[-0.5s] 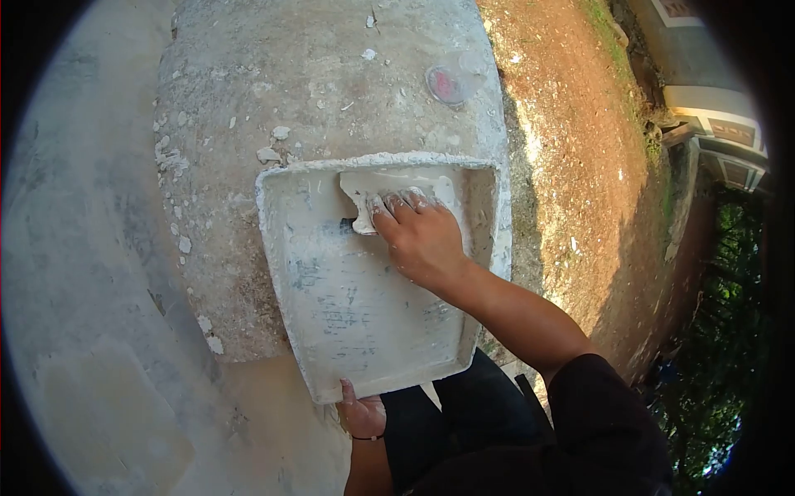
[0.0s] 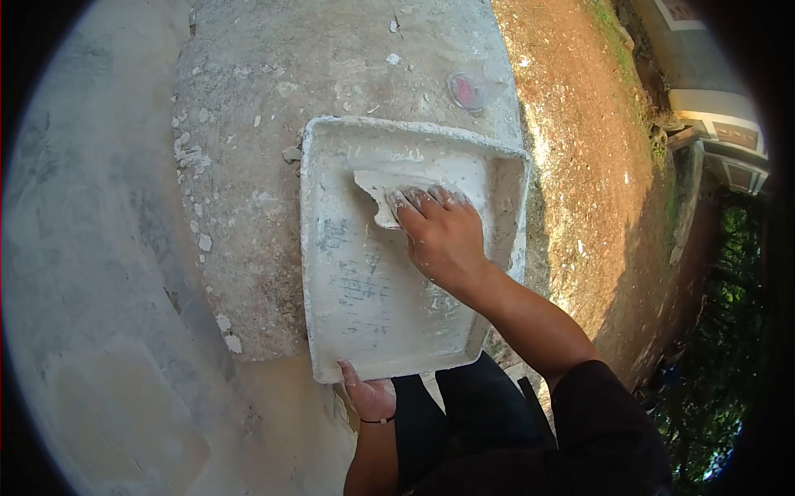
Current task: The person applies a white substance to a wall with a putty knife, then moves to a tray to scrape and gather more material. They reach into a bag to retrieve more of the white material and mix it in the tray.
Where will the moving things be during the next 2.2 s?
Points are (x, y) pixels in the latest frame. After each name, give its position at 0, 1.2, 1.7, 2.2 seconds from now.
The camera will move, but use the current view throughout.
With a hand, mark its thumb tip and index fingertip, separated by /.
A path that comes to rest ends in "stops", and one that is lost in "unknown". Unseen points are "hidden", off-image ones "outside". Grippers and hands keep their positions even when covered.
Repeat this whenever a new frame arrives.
plaster-coated rectangular tray: (405, 250) (435, 247) stops
plaster-coated putty scraper: (402, 195) (388, 173) (403, 167) (404, 161)
left hand: (340, 363)/(342, 340) (344, 189)/(380, 131) (328, 197)/(355, 141) (349, 189)/(374, 140)
right hand: (415, 226)/(400, 206) (380, 216)/(376, 206) (407, 198)/(401, 189) (412, 190)/(406, 186)

